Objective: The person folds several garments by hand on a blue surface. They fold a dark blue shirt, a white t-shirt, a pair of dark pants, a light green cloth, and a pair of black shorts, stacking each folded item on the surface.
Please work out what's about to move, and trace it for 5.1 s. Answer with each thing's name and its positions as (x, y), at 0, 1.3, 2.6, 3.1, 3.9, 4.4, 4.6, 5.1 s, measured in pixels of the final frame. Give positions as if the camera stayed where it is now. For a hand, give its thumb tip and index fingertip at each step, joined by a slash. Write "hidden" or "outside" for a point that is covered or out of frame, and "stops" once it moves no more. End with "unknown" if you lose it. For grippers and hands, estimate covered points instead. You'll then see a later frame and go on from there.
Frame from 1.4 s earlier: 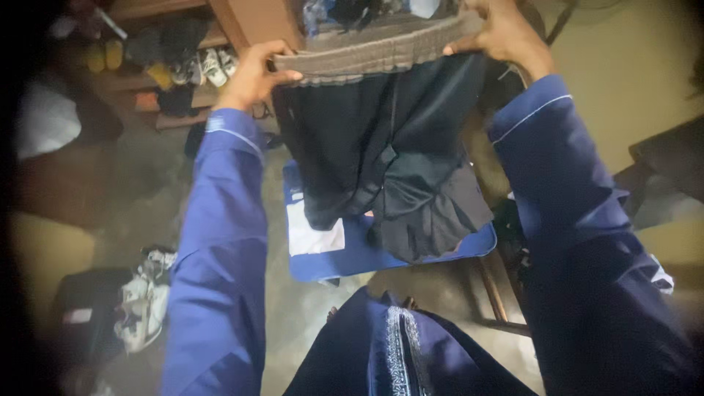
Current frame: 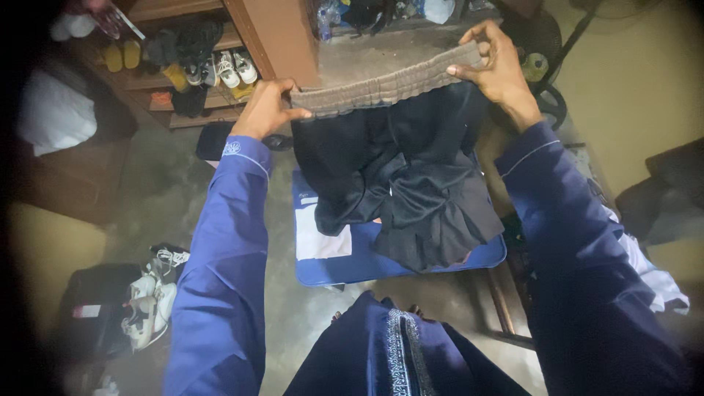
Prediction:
dark pants with tan waistband: (380, 143) (381, 138) (387, 145) (387, 129) (367, 142) (368, 142) (371, 142) (383, 146)
left hand: (309, 117)/(293, 95) (329, 97)/(315, 93) (372, 97)/(361, 73) (352, 114)/(342, 77) (334, 96)/(329, 82) (319, 101)/(322, 94) (317, 108)/(317, 106) (339, 136)/(332, 132)
right hand: (449, 71)/(466, 43) (429, 66)/(451, 50) (423, 87)/(442, 48) (424, 94)/(443, 61) (417, 118)/(419, 107) (418, 114)/(422, 101) (418, 101)/(423, 86) (433, 95)/(446, 78)

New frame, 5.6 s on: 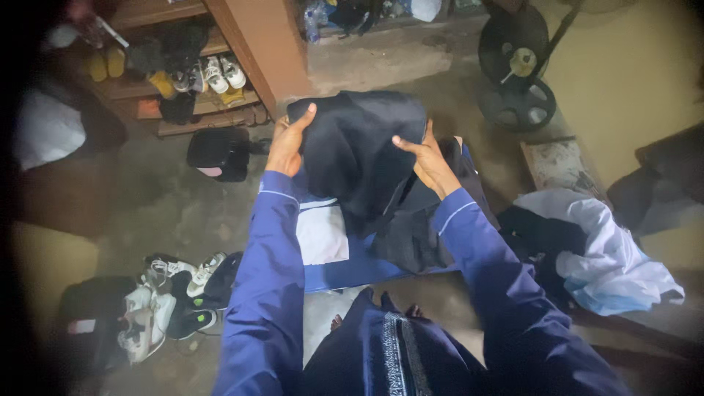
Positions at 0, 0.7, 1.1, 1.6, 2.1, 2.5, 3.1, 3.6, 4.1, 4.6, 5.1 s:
dark pants with tan waistband: (357, 154) (370, 136) (375, 141) (355, 142) (356, 129) (354, 116) (338, 121) (321, 123) (323, 143) (348, 146) (347, 139)
left hand: (312, 112)/(311, 113) (315, 123)/(318, 125) (331, 130)/(329, 125) (297, 97)/(303, 101) (303, 108)/(303, 100) (287, 82)/(273, 57) (272, 90)/(273, 74) (245, 50)/(244, 40) (249, 72)/(242, 79) (279, 90)/(285, 91) (270, 87)/(282, 79)
right hand: (399, 140)/(425, 101) (413, 101)/(459, 44) (425, 96)/(475, 55) (422, 119)/(416, 114) (410, 84)/(403, 82) (414, 69)/(424, 51) (397, 78)/(390, 70) (379, 91)/(375, 79) (380, 97)/(376, 101) (401, 108)/(404, 107) (399, 99)/(395, 99)

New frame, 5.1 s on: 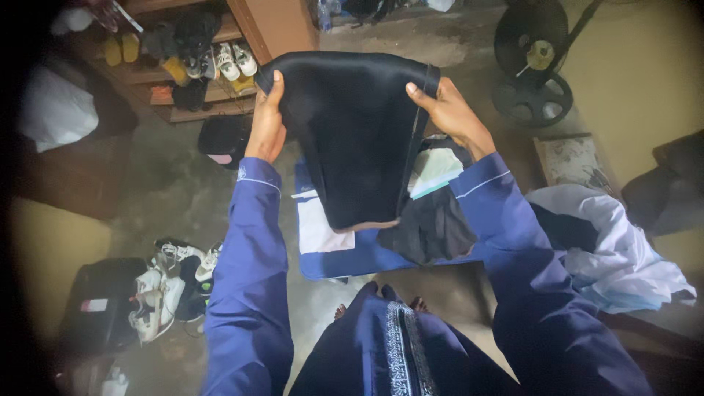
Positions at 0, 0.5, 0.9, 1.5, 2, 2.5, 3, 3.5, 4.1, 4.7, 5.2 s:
dark pants with tan waistband: (354, 132) (345, 122) (356, 136) (363, 148) (371, 145) (365, 140) (367, 136) (368, 122) (331, 105) (362, 137) (370, 137)
left hand: (277, 77)/(290, 70) (283, 76)/(279, 70) (312, 123)/(304, 93) (320, 119)/(312, 98) (323, 132)/(321, 114) (320, 113)/(316, 90) (314, 129)/(312, 104) (331, 118)/(325, 89) (417, 105)/(388, 123) (350, 107)/(317, 81) (313, 121)/(312, 105)
right hand: (407, 91)/(403, 91) (405, 83)/(400, 84) (403, 104)/(404, 86) (416, 106)/(417, 89) (409, 102)/(424, 84) (407, 102)/(408, 85) (400, 89)/(401, 78) (402, 84)/(403, 60) (330, 164)/(349, 128) (389, 110)/(384, 107) (438, 90)/(421, 88)

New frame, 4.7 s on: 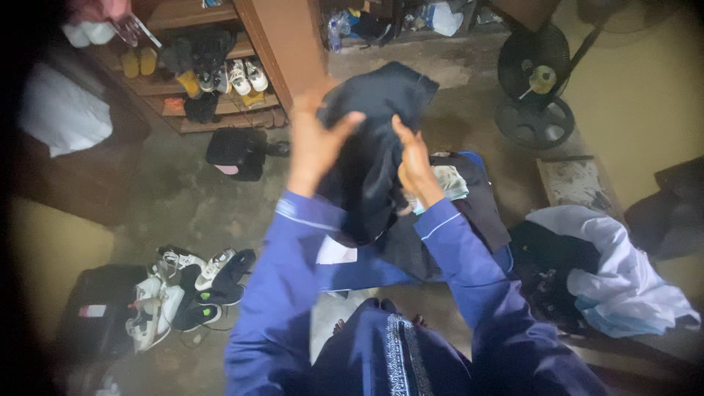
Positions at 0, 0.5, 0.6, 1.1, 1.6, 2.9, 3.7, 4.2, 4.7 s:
dark pants with tan waistband: (368, 148) (376, 148) (378, 148) (376, 166) (379, 187) (366, 167) (360, 172) (364, 165) (354, 178)
left hand: (359, 119)/(328, 93) (322, 131)/(321, 116) (317, 126)/(320, 114) (317, 161)/(344, 164) (312, 156)/(346, 161) (321, 132)/(307, 116) (330, 142)/(318, 116) (318, 135)/(311, 116) (309, 129)/(305, 114)
right hand: (396, 124)/(390, 120) (444, 107)/(427, 104) (447, 100)/(430, 102) (441, 107)/(427, 106) (436, 115)/(419, 122) (418, 144)/(428, 104) (402, 180)/(408, 116) (431, 145)/(441, 98) (402, 173)/(400, 159)

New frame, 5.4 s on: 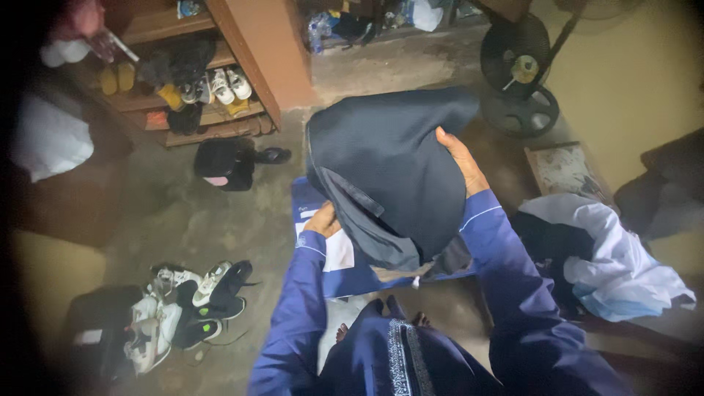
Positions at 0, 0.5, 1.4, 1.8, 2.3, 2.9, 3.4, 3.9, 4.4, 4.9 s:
dark pants with tan waistband: (387, 176) (383, 202) (369, 170) (385, 152) (358, 178) (356, 180) (340, 175) (337, 197) (332, 233) (331, 236)
left hand: (342, 196)/(350, 191) (329, 166)/(333, 170) (342, 193)/(316, 143) (360, 175)/(331, 149) (395, 210)/(379, 185) (290, 185)/(322, 170) (310, 188)/(319, 178) (241, 215)/(291, 198) (272, 242)/(301, 240) (291, 236)/(297, 244)
right hand: (438, 126)/(418, 135) (431, 145)/(420, 150) (406, 179)/(410, 136) (423, 141)/(433, 109) (387, 173)/(375, 176) (415, 159)/(404, 162) (404, 170)/(398, 169) (398, 178)/(392, 178) (378, 218)/(373, 214) (357, 215)/(368, 212)

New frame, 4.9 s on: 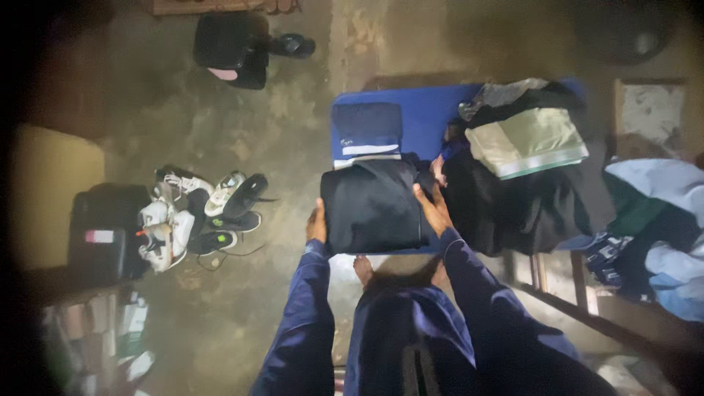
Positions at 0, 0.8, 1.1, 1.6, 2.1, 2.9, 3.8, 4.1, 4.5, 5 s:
light green cloth with blue waistband: (526, 142) (526, 142) (526, 142) (526, 142) (509, 150) (472, 170) (490, 181) (494, 190) (541, 183) (515, 174)
left hand: (323, 197)/(327, 202) (366, 194)/(353, 170) (367, 195)/(353, 171) (375, 203)/(360, 174) (449, 201)/(442, 192) (477, 202)/(475, 163) (532, 203)/(530, 163) (541, 196)/(529, 174) (588, 236)/(573, 216) (531, 212)/(510, 154)
right hand: (413, 187)/(423, 180) (376, 193)/(381, 164) (376, 195)/(383, 165) (390, 202)/(390, 169) (497, 200)/(505, 176) (515, 187)/(518, 174) (592, 186)/(625, 154) (618, 182)/(640, 172) (656, 197)/(676, 185) outside

